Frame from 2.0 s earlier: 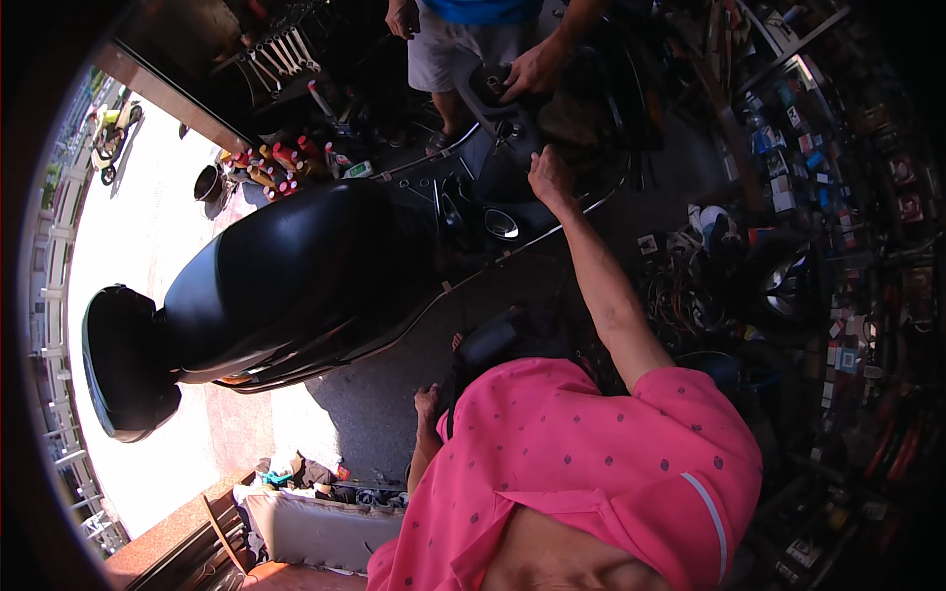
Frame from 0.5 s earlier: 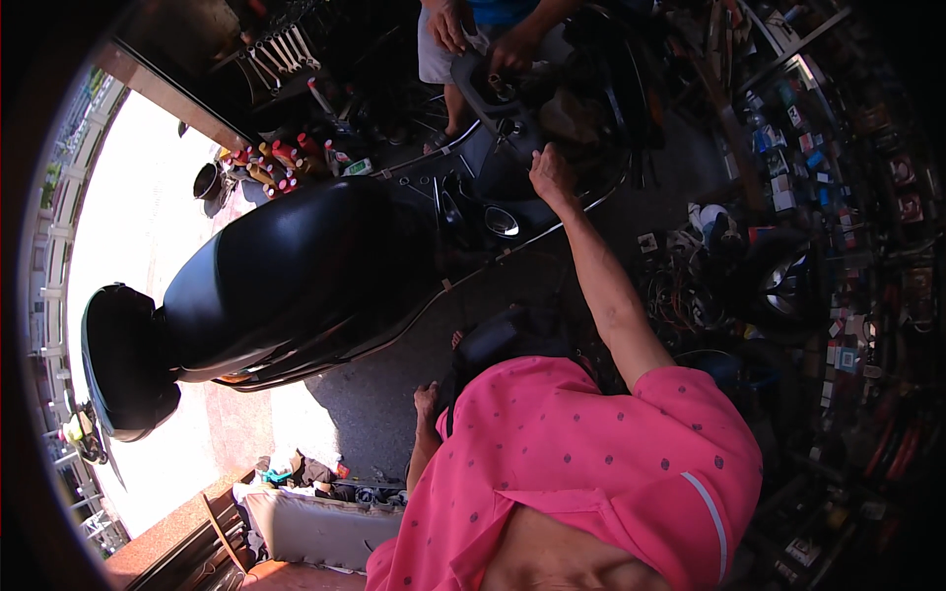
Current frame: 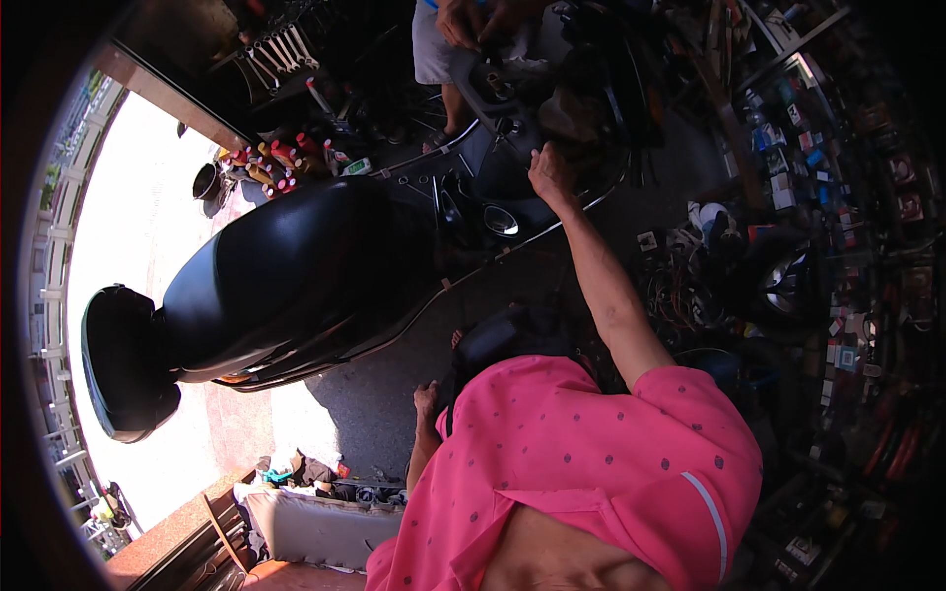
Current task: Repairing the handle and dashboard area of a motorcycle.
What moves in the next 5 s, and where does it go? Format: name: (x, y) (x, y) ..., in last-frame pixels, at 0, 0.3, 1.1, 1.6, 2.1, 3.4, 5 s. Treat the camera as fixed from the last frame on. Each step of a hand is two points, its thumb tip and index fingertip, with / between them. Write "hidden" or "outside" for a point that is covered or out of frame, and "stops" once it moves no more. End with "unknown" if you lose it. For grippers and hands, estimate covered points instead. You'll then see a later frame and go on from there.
left hand: (437, 380)/(430, 384) (436, 381)/(431, 384) (437, 383)/(432, 384) (436, 382)/(431, 384) (437, 383)/(431, 386) (437, 382)/(432, 385) (415, 342)/(417, 345)

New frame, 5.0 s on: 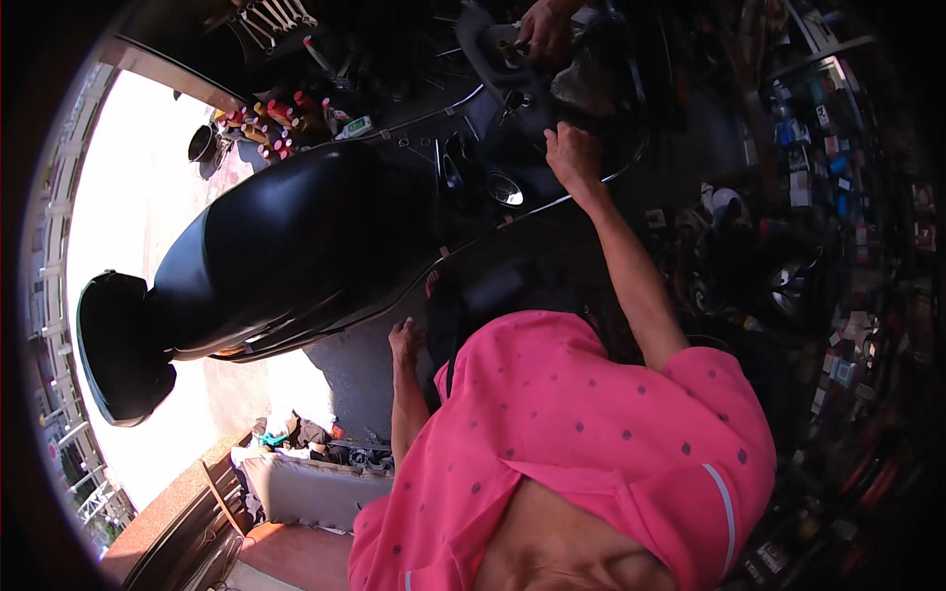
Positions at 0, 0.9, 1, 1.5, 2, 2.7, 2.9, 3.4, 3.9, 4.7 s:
left hand: (410, 318)/(412, 320) (350, 211)/(311, 169) (350, 216)/(313, 168) unknown
right hand: (548, 131)/(558, 138) (558, 134)/(564, 134) (558, 134)/(564, 133) (556, 134)/(569, 133) (552, 138)/(577, 142) (554, 134)/(571, 139) (553, 134)/(566, 143) (551, 141)/(561, 144) stops

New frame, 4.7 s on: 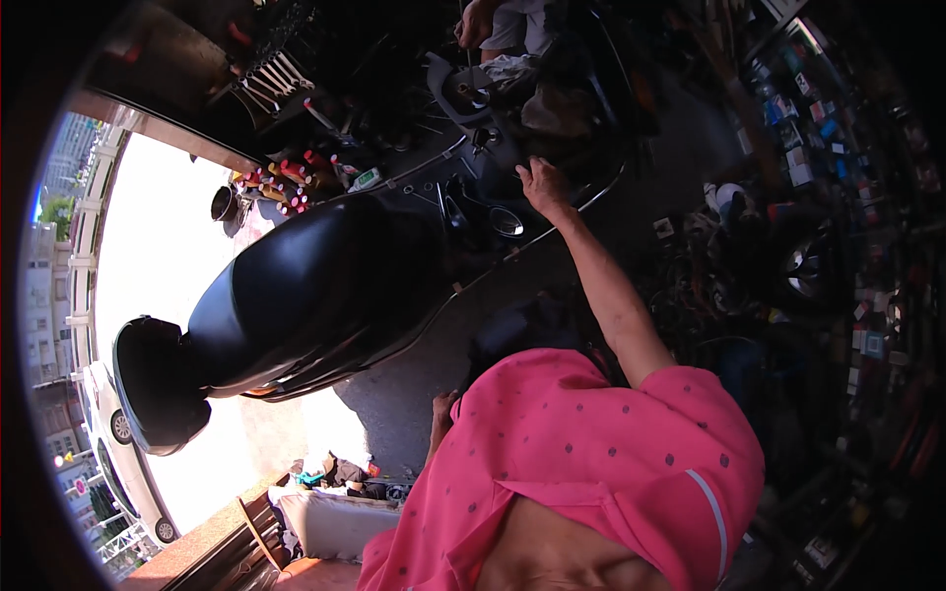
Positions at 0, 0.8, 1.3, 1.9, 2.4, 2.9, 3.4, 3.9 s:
left hand: (456, 388)/(458, 391) (468, 378)/(465, 382) stops

